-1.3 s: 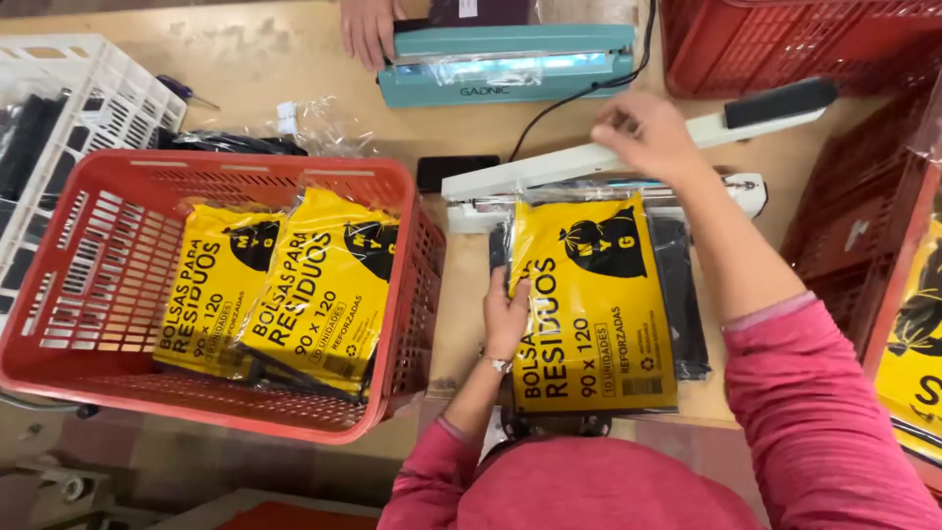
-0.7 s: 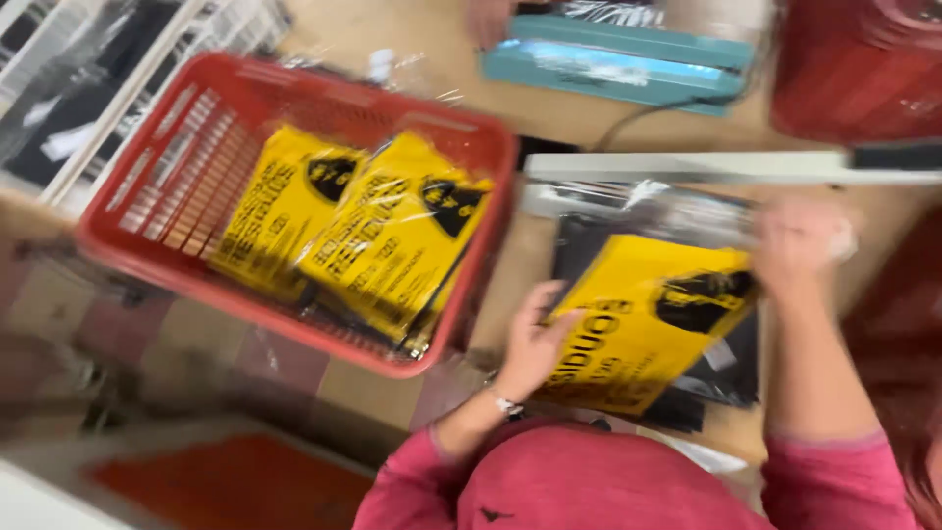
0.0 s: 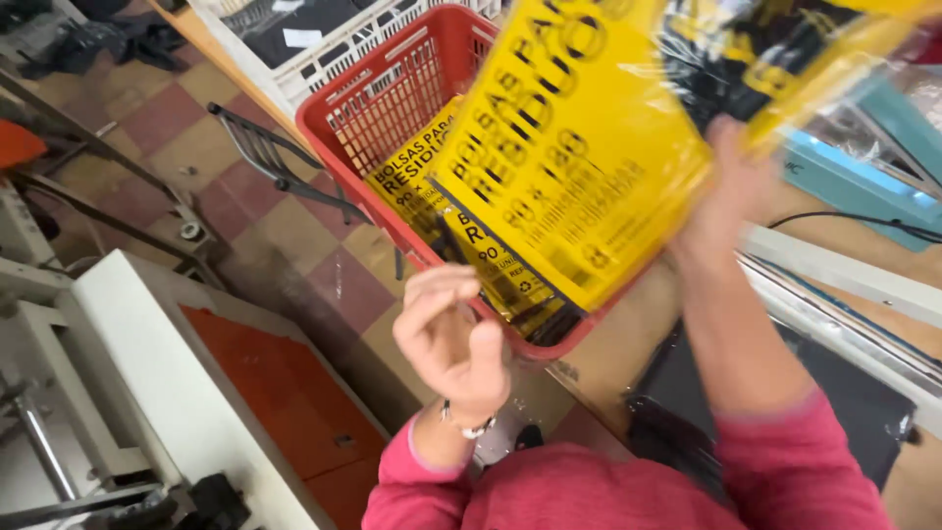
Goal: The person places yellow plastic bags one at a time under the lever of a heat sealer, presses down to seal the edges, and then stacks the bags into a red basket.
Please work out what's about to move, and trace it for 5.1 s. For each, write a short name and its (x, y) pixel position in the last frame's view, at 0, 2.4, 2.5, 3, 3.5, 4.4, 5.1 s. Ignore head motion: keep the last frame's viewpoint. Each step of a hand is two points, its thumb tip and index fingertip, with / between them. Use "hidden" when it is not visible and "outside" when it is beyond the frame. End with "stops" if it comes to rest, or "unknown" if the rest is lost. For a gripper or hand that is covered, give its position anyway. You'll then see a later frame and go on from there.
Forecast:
yellow pack of trash bags: (633, 125) (545, 199) stops
yellow pack of trash bags: hidden (838, 342) (786, 367) (730, 393) (742, 390) (739, 392) (783, 404)
left hand: (497, 320)/(447, 296) (760, 295)/(743, 278) (729, 276)/(722, 264) (720, 266)/(718, 275) (725, 254)/(725, 248) (709, 269)/(712, 265) (752, 262)/(764, 260)
right hand: (724, 129)/(731, 135) outside (893, 365)/(892, 350) (882, 367)/(885, 370) (889, 359)/(901, 341) (889, 363)/(895, 356) outside/(928, 343)

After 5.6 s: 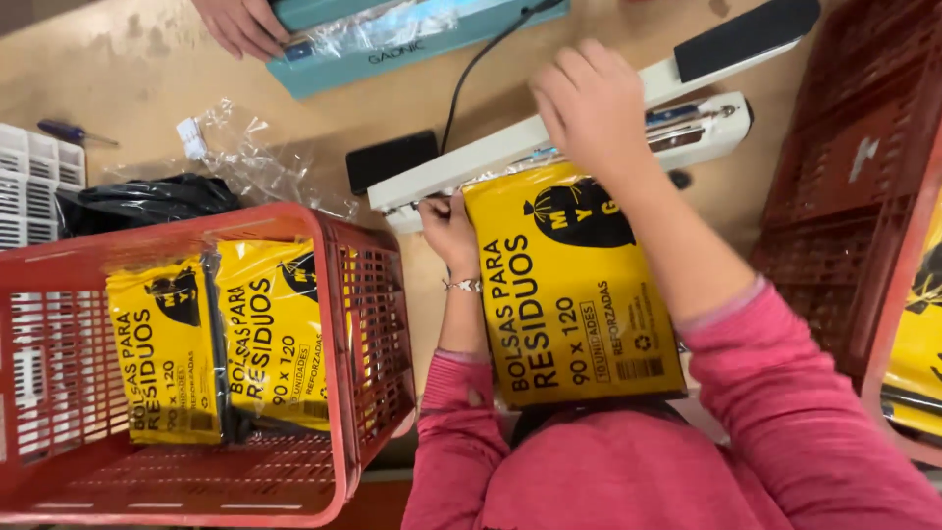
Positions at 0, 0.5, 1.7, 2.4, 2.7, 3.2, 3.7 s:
white heat sealer lever with black grip: (596, 110) (562, 151) (554, 148) (556, 146) (557, 138) (561, 92) (582, 161)
yellow pack of trash bags: (574, 283) (571, 284) (561, 265) (561, 269) (562, 273) (567, 279) (495, 342)
left hand: (455, 194)/(446, 214) (469, 214)/(452, 214) (487, 222)/(466, 223) (491, 233)/(466, 236) (498, 259)/(471, 271) (494, 283)/(469, 273) (424, 367)/(421, 358)
right hand: (537, 86)/(539, 80) (537, 117)/(581, 120) (521, 143)/(562, 122) (519, 139)/(560, 120) (517, 138)/(560, 116) (474, 115)/(504, 84) (412, 220)/(459, 253)

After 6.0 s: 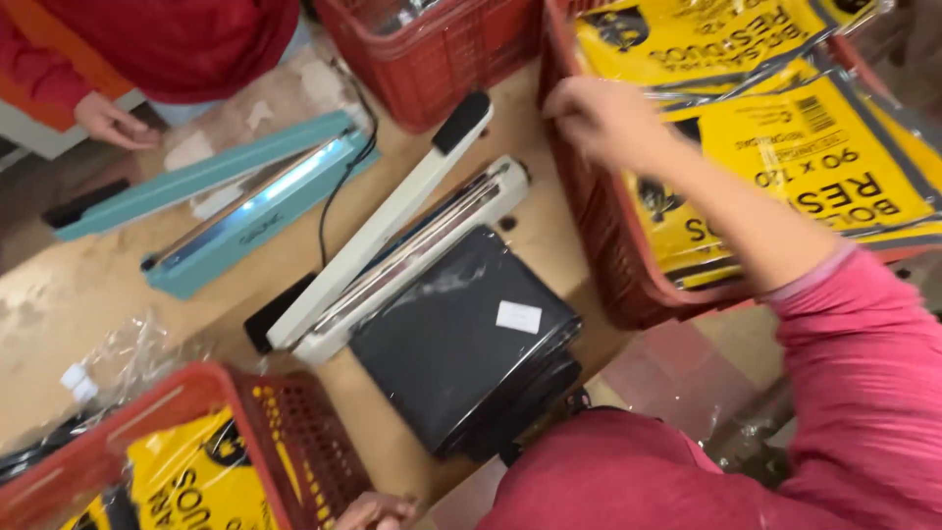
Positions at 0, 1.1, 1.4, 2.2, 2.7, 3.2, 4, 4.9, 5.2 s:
white heat sealer lever with black grip: (386, 221) (386, 221) (386, 221) (386, 221) (386, 221) (386, 221) (413, 234) (404, 224) (413, 230)
yellow pack of trash bags: (780, 180) (403, 269) (450, 372) (456, 363) (458, 342) (453, 345) (455, 337) (449, 326) (454, 321)
left hand: (392, 517)/(392, 505) (344, 340)/(291, 329) (380, 373)/(375, 373) (343, 346)/(349, 345) (342, 326)/(344, 311) (335, 322)/(328, 326) (373, 332)/(358, 331) (372, 315)/(355, 321) (377, 320)/(366, 320)
right hand: (573, 125)/(558, 112) (476, 200)/(462, 115) (463, 298)/(461, 281) (462, 253)/(463, 249) (450, 231)/(440, 226) (401, 212)/(407, 212) (379, 245)/(406, 213) (372, 236)/(404, 214) (377, 243)/(421, 220)

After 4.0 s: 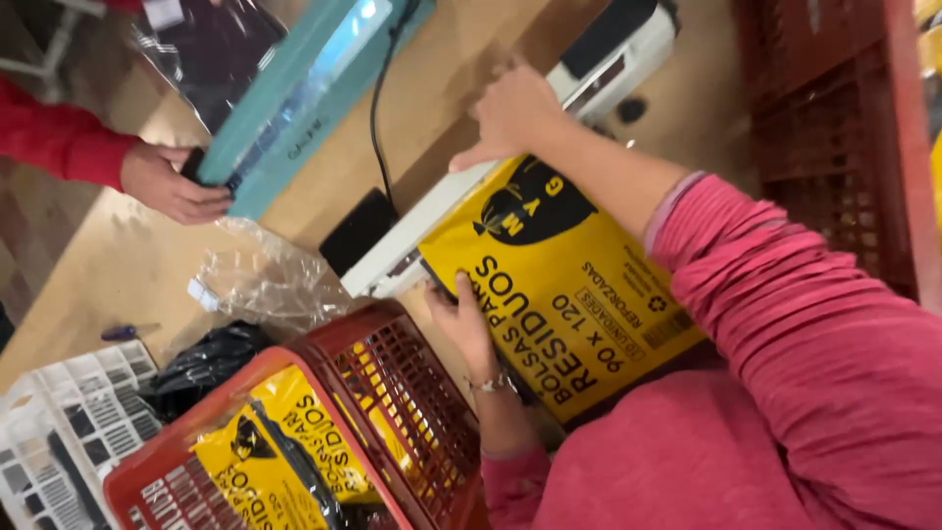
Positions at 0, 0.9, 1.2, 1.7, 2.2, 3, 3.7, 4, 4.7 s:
white heat sealer lever with black grip: (500, 147) (485, 140) (499, 147) (516, 165) (509, 164) (424, 206) stops
yellow pack of trash bags: (559, 287) (549, 281) (557, 280) (571, 289) (570, 287) (511, 358) outside outside outside
left hand: (461, 278)/(445, 273) (458, 261)/(439, 264) (464, 272)/(452, 269) (470, 283)/(457, 276) (486, 304)/(464, 299) (458, 429)/(435, 412) outside outside outside
right hand: (457, 170)/(489, 112) (446, 164)/(485, 117) (453, 171)/(509, 123) (467, 176)/(511, 131) (467, 180)/(511, 133) (441, 245)/(418, 194) unknown

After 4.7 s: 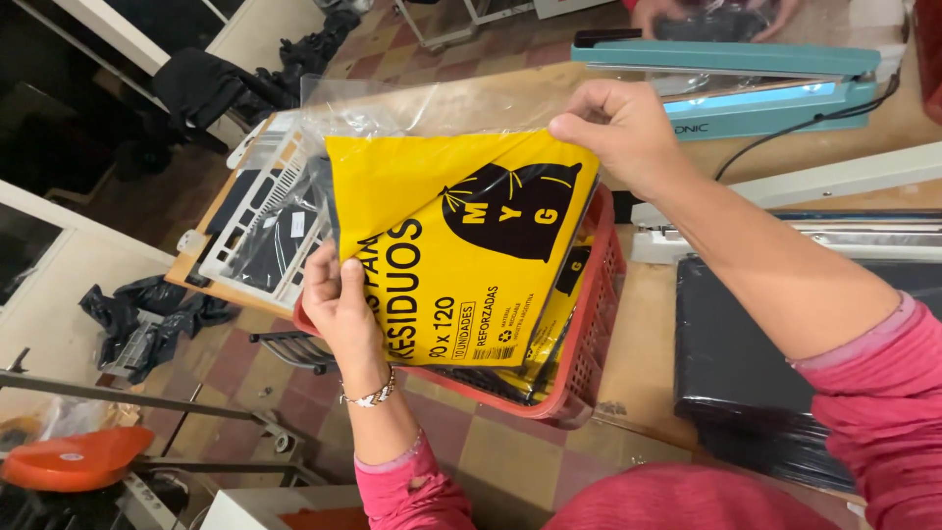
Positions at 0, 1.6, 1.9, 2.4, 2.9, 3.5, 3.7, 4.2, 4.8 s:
white heat sealer lever with black grip: (839, 180) (839, 180) (839, 180) (839, 180) (839, 180) (839, 180) (839, 180) (839, 180) (828, 221)
yellow pack of trash bags: (459, 243) hidden (492, 319) stops
yellow pack of trash bags: hidden outside hidden (806, 293) (737, 409) (746, 402) (740, 400) (748, 391) (746, 398)
left hand: (353, 264)/(337, 245) (652, 387)/(660, 363) outside (682, 283)/(679, 263) (676, 305)/(671, 306) (666, 286)/(665, 299) (655, 295)/(660, 300) (649, 282)/(658, 273) (649, 275)/(637, 284)
right hand: (560, 127)/(564, 133) outside unknown

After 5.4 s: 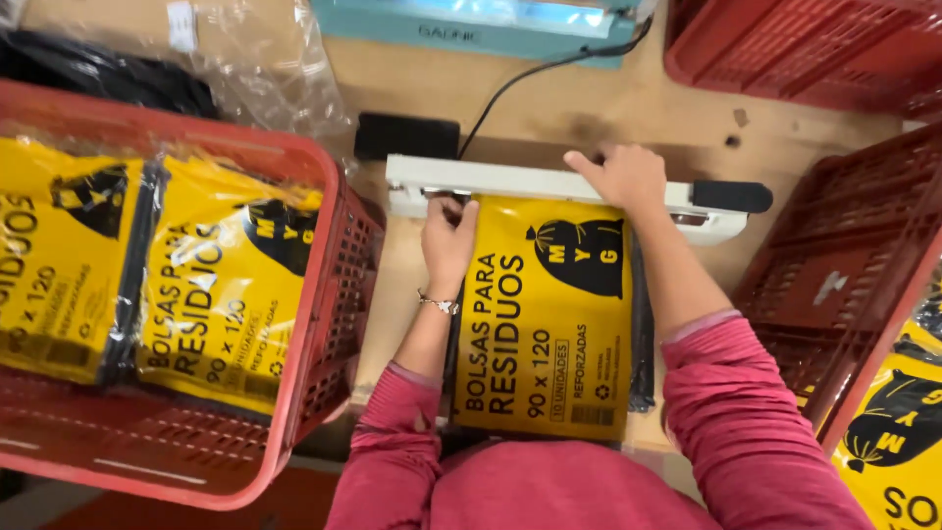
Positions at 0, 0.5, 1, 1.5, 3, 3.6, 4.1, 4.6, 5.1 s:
white heat sealer lever with black grip: (577, 185) (574, 183) (573, 184) (575, 185) (630, 156) (624, 162) stops
yellow pack of trash bags: (545, 317) (544, 309) (546, 304) (548, 305) (545, 316) (571, 279) outside hidden hidden
yellow pack of trash bags: (895, 442) (895, 442) (895, 442) (895, 442) (895, 442) (895, 442) (895, 442) (895, 442) outside
left hand: (473, 204)/(459, 213) (492, 246)/(464, 234) (502, 254)/(468, 241) (506, 261)/(466, 240) (488, 295)/(468, 279) (383, 438)/(345, 402) outside (414, 396)/(397, 374) (632, 438)/(629, 421)
right hand: (570, 157)/(601, 169) (566, 172)/(592, 173) (568, 173)/(598, 168) (567, 174)/(599, 169) (636, 139)/(636, 125) (654, 297)/(662, 265) (145, 186)/(173, 142) outside outside

